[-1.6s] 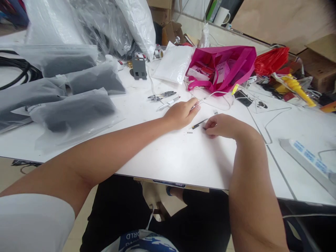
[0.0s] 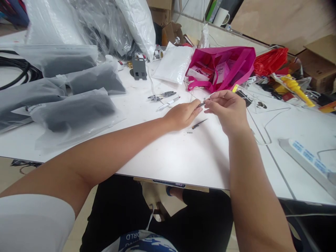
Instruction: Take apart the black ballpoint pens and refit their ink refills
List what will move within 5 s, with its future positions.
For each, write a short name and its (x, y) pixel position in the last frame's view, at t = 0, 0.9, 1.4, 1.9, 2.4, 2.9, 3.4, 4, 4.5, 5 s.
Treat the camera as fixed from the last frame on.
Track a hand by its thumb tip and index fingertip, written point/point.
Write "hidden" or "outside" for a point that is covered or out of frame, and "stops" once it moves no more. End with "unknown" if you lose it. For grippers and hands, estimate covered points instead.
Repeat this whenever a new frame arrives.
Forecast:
black ink refill: (200, 123) (200, 123) (200, 123) (200, 123) (200, 123) (200, 123) (198, 124) (199, 125) (203, 121) (208, 116)
small black pen plunger: (194, 127) (194, 127) (194, 127) (194, 127) (194, 127) (194, 127) (194, 127) (198, 130) (200, 131) (203, 132)
left hand: (203, 109)/(198, 113) (202, 105)/(200, 111) (204, 97)/(192, 113) (202, 99)/(193, 113) (202, 101)/(193, 113) (203, 101)/(193, 113) (204, 99)/(193, 112) (204, 102)/(193, 111) stops
right hand: (205, 103)/(211, 99) (223, 104)/(246, 109) (230, 98)/(228, 95) unknown

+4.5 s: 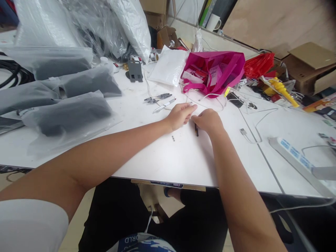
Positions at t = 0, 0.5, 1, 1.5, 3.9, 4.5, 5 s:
black ballpoint pen: hidden hidden (204, 117) (204, 114) (184, 95) (206, 99) (207, 99)
black ink refill: (198, 122) (203, 117) (220, 106) (217, 103) (190, 89) (203, 100) (203, 102)
left hand: (198, 105)/(189, 114) (197, 104)/(189, 114) (208, 110)/(201, 129) (209, 111)/(202, 125) (190, 94)/(184, 105) (198, 106)/(187, 114) (198, 108)/(188, 114)

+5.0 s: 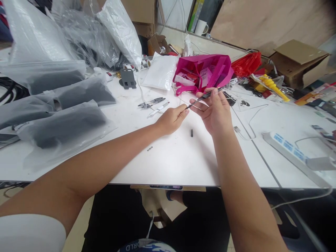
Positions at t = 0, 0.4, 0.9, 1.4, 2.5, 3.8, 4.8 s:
black ballpoint pen: (196, 102) (194, 103) (189, 104) stops
left hand: (189, 111)/(181, 117) (190, 110)/(184, 117) (189, 110)/(181, 116) (189, 111)/(187, 114) (189, 109)/(183, 116) stops
right hand: (214, 88)/(206, 92) (201, 93)/(195, 97) (191, 97)/(188, 105) (184, 101)/(191, 111) (188, 100)/(193, 109) (188, 101)/(190, 110) (187, 103)/(192, 111)

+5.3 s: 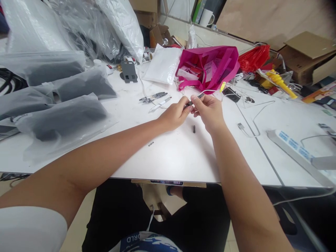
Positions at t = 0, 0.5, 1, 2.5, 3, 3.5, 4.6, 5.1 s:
black ballpoint pen: (192, 103) (192, 105) (191, 104) (192, 107) (194, 106) (176, 100) (161, 105) (161, 105)
left hand: (192, 107)/(188, 109) (192, 111)/(185, 113) (191, 110)/(187, 113) (193, 115)/(188, 122) (190, 111)/(192, 104) (170, 109)/(176, 101) (180, 112)/(184, 112) (184, 111)/(190, 104)
right hand: (191, 94)/(197, 106) (189, 94)/(198, 108) (189, 95)/(197, 107) (188, 98)/(195, 108) (195, 91)/(193, 106) (193, 98)/(188, 104) (203, 113)/(204, 114) (186, 105)/(186, 111)

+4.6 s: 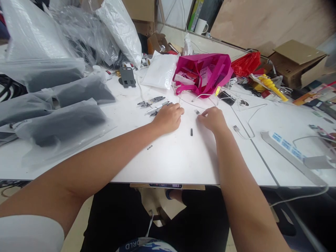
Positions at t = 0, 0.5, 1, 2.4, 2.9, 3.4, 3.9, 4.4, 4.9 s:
small black pen plunger: (192, 132) (192, 132) (192, 132) (192, 132) hidden hidden hidden (185, 107) (184, 107)
gray pen barrel with clip: (198, 113) (190, 116) (179, 118) stops
left hand: (178, 116)/(182, 116) (181, 114)/(187, 108) (190, 115)/(174, 122) (148, 238)/(134, 243) (190, 106)/(175, 117) (189, 115)/(173, 122) (188, 111)/(179, 118) (188, 111)/(190, 104) (184, 110)/(187, 108)
right hand: (200, 116)/(201, 117) (183, 109)/(184, 114) (200, 107)/(201, 119) (218, 192)/(213, 203) (189, 128)/(194, 132) (192, 130)/(194, 134) (187, 117)/(189, 123) (183, 97)/(184, 110) (183, 97)/(187, 110)

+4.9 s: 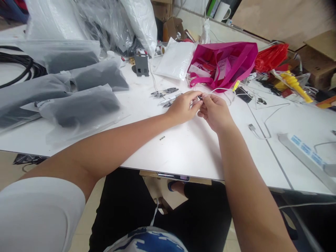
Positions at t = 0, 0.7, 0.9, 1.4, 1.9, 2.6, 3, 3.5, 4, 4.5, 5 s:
small metal spring: (162, 138) (162, 138) (162, 138) (162, 138) (162, 138) (162, 138) (162, 138) (162, 138) (162, 138) (189, 113) (188, 116)
left hand: (200, 103)/(203, 100) (202, 100)/(195, 107) (203, 100)/(195, 107) (204, 97)/(198, 105) (203, 97)/(200, 105) (202, 96)/(200, 104) (201, 95)/(197, 103) (197, 87)/(196, 96) (195, 87)/(194, 96) (189, 85)/(189, 92) (189, 88)/(189, 94)
right hand: (202, 88)/(204, 103) (200, 91)/(202, 100) (205, 88)/(205, 97) (204, 88)/(203, 92) (203, 89)/(206, 90) (200, 92)/(202, 93) (198, 92)/(196, 95) (192, 102)/(195, 110) (165, 139)/(162, 138) (191, 114)/(191, 115) (194, 110)/(195, 109)

